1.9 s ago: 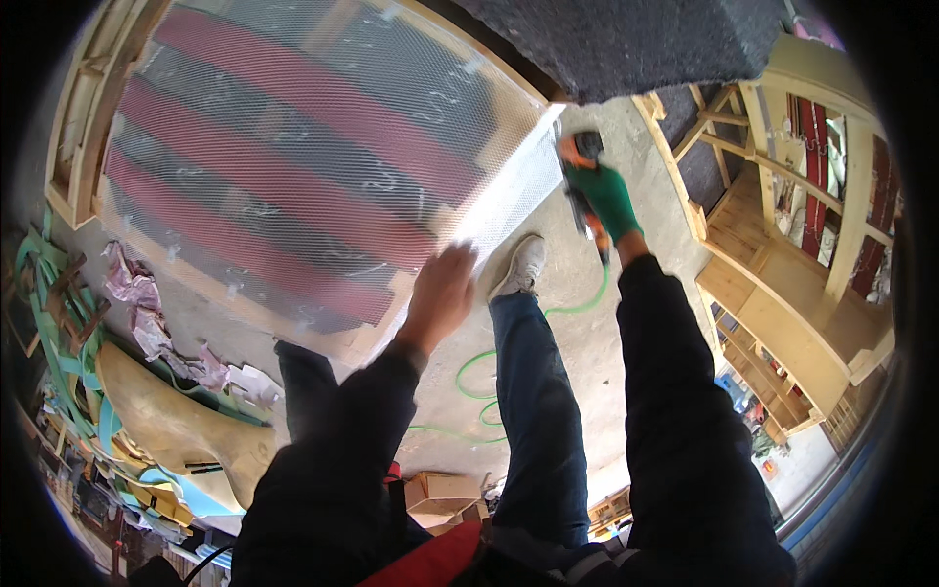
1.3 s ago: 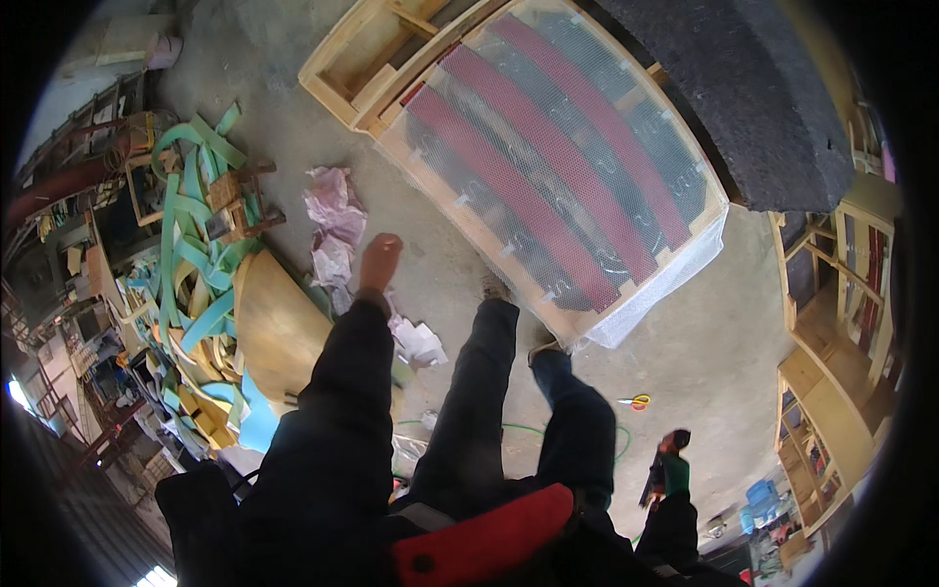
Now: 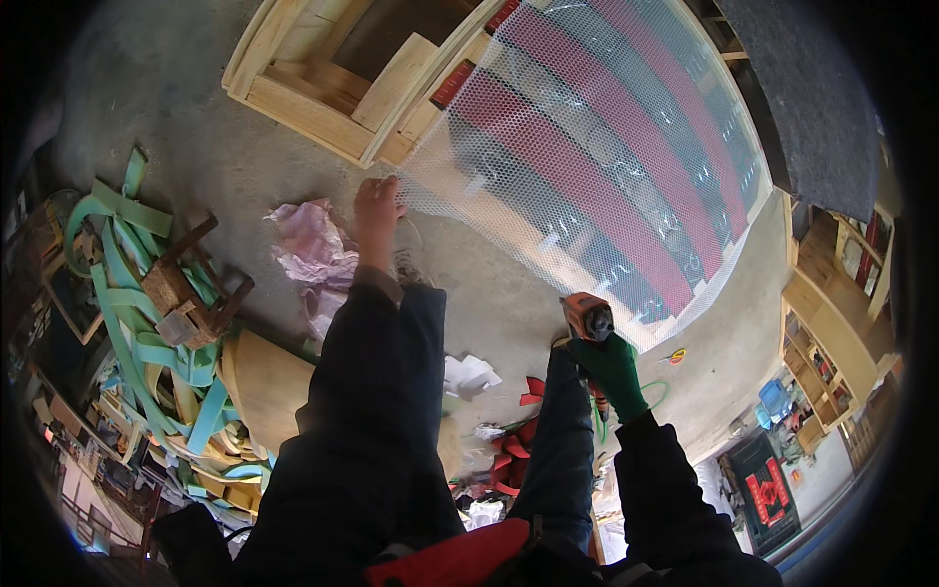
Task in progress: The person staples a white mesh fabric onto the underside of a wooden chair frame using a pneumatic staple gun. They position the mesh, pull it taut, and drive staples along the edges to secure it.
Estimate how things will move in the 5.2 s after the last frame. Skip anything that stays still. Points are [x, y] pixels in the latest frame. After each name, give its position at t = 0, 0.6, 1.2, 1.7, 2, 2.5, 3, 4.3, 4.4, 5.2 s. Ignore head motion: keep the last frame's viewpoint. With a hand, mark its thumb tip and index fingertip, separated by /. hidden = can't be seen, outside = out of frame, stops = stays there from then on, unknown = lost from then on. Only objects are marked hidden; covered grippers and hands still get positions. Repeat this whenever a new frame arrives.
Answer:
orange and black pneumatic staple gun: [588, 332] [575, 368] [588, 366] [543, 318] [581, 301] [606, 305] [592, 340] [569, 362] [567, 363] [626, 294]
white mesh fabric sheet: [594, 154] [594, 183] [601, 188] [637, 205] [648, 207] [644, 204] [590, 175] [607, 182] [613, 185] [678, 223]
left hand: [393, 178]/[390, 180] [350, 188]/[343, 187] [320, 171]/[316, 169] [318, 187]/[322, 153] [317, 176]/[301, 155] [315, 187]/[295, 165] [347, 212]/[342, 194] [338, 177]/[334, 179] [333, 180]/[329, 181] [296, 193]/[304, 180]
right hand: [574, 350]/[577, 349] [566, 384]/[573, 376] [578, 379]/[589, 365] [536, 324]/[527, 327] [590, 287]/[584, 284] [609, 297]/[598, 296] [583, 341]/[573, 342] [560, 377]/[558, 367] [561, 380]/[559, 370] [619, 289]/[617, 292]

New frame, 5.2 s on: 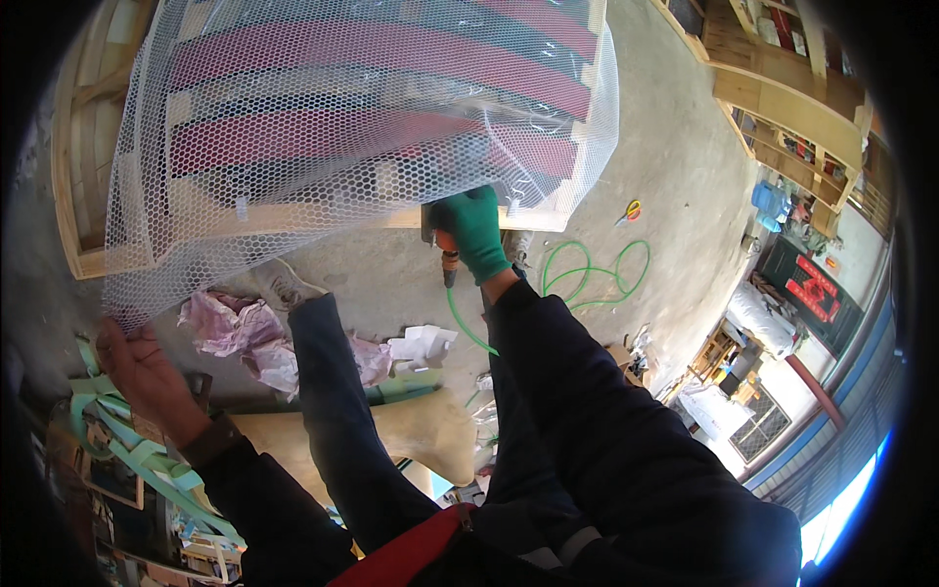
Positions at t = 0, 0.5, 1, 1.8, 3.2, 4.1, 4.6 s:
orange and black pneumatic staple gun: [446, 198] [420, 244] [433, 280] [375, 259] [533, 259] [442, 83] [715, 139]
white mesh fabric sheet: [370, 100] [375, 117] [379, 108] [379, 105] [389, 63] stops
left hand: [107, 329]/[111, 316] [147, 321]/[131, 316] [194, 274]/[194, 278] [196, 251]/[197, 258] [264, 315]/[266, 319] [186, 136]/[148, 129] [185, 133]/[145, 128]
right hand: [433, 198]/[435, 203] [408, 234]/[410, 243] [424, 300]/[425, 293] [368, 278]/[375, 273] [533, 277]/[533, 268] [434, 104]/[447, 106] [713, 161]/[712, 159]

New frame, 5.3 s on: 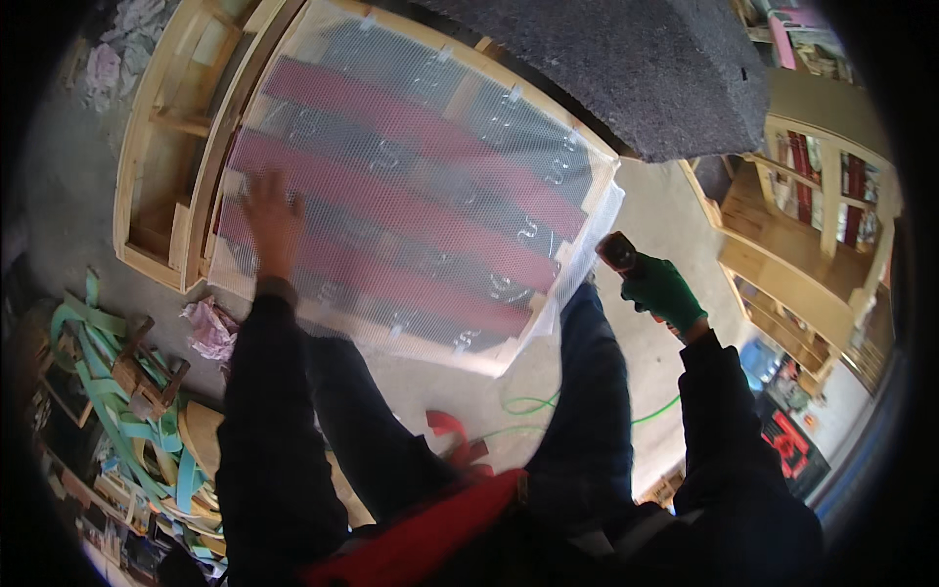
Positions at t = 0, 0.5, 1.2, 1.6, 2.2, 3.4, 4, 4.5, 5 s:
orange and black pneumatic staple gun: [625, 266] [615, 278] [597, 208] [561, 124] [532, 98] [637, 207] [614, 170] [594, 148] [566, 125]
white mesh fabric sheet: [414, 194] [422, 207] [418, 207] [419, 211] [384, 200] [401, 204] stops
left hand: [296, 186]/[278, 162] [491, 77]/[493, 70] [496, 77]/[497, 72] [495, 83]/[499, 76] [487, 97]/[493, 76] [438, 329]/[442, 310] [396, 401]/[390, 392] stops
right hand: [630, 280]/[627, 273] [620, 291]/[618, 283] [599, 224]/[599, 211] [560, 138]/[554, 137] [524, 103]/[525, 102] [631, 206]/[628, 208] [608, 170]/[606, 171] [586, 151]/[585, 148] [558, 128]/[559, 126]

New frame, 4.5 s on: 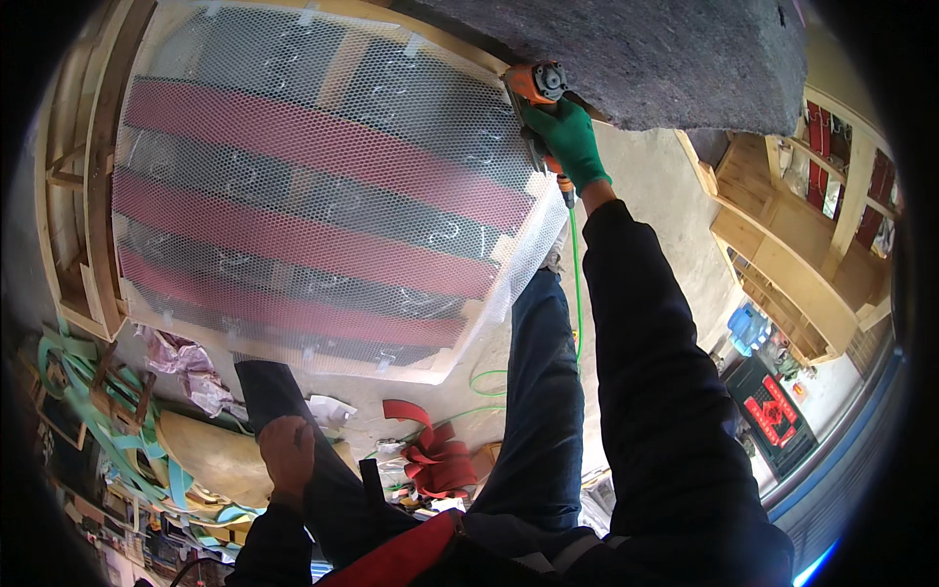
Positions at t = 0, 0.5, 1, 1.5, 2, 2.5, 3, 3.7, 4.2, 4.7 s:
orange and black pneumatic staple gun: [540, 109] [495, 80] [487, 61] outside [383, 4] [371, 7] [370, 1] outside outside outside
left hand: [308, 431]/[301, 426] [305, 433]/[299, 429] [297, 434]/[292, 430] [265, 429]/[261, 426] [244, 23]/[243, 13] outside [269, 15]/outside [261, 17]/outside [121, 119]/[91, 105] [115, 179]/[93, 170]
right hand: [527, 114]/[529, 109] [481, 86]/[487, 81] [467, 69]/[474, 59] [303, 8]/[320, 3] [377, 19]/[384, 21] [381, 23]/[384, 15] [369, 22]/[378, 18] [284, 7]/[298, 2] [247, 0]/outside outside

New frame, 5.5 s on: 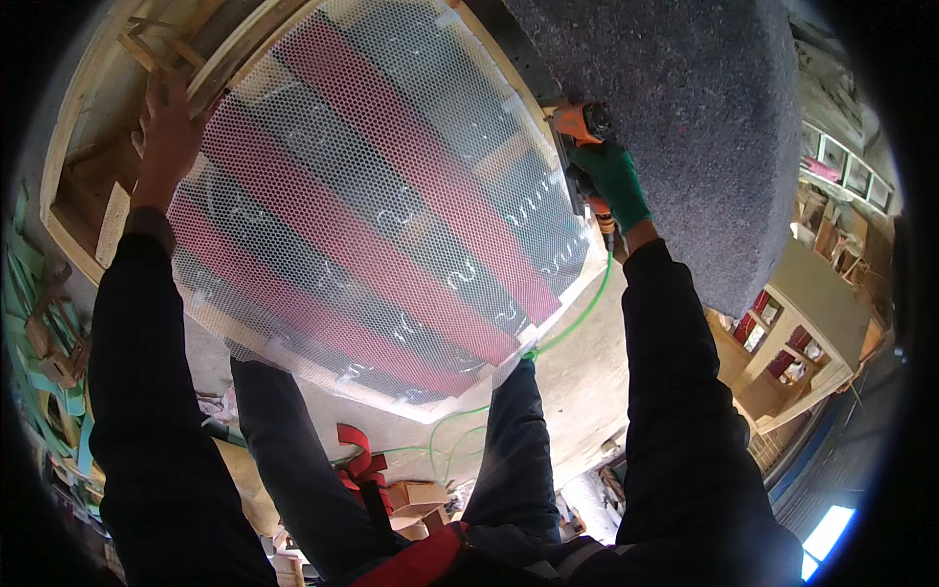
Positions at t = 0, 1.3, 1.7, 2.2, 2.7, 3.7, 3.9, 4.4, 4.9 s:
orange and black pneumatic staple gun: [584, 147] outside outside [296, 68] [223, 145] [177, 242] [171, 264] [184, 267] [652, 352]
left hand: [198, 108]/[187, 68] [331, 315]/[325, 303] [331, 313]/[326, 301] [325, 322]/[322, 317] [326, 340]/[324, 337] [345, 374]/[341, 374] [344, 374]/[340, 377] [349, 369]/[343, 370] [278, 388]/[285, 393]
right hand: [571, 151]/[568, 150] outside outside/[365, 8] [279, 73]/[286, 79] [213, 152]/[223, 154] [168, 257]/[180, 252] [163, 277]/[174, 271] [177, 288]/[193, 273] [639, 364]/[639, 354]

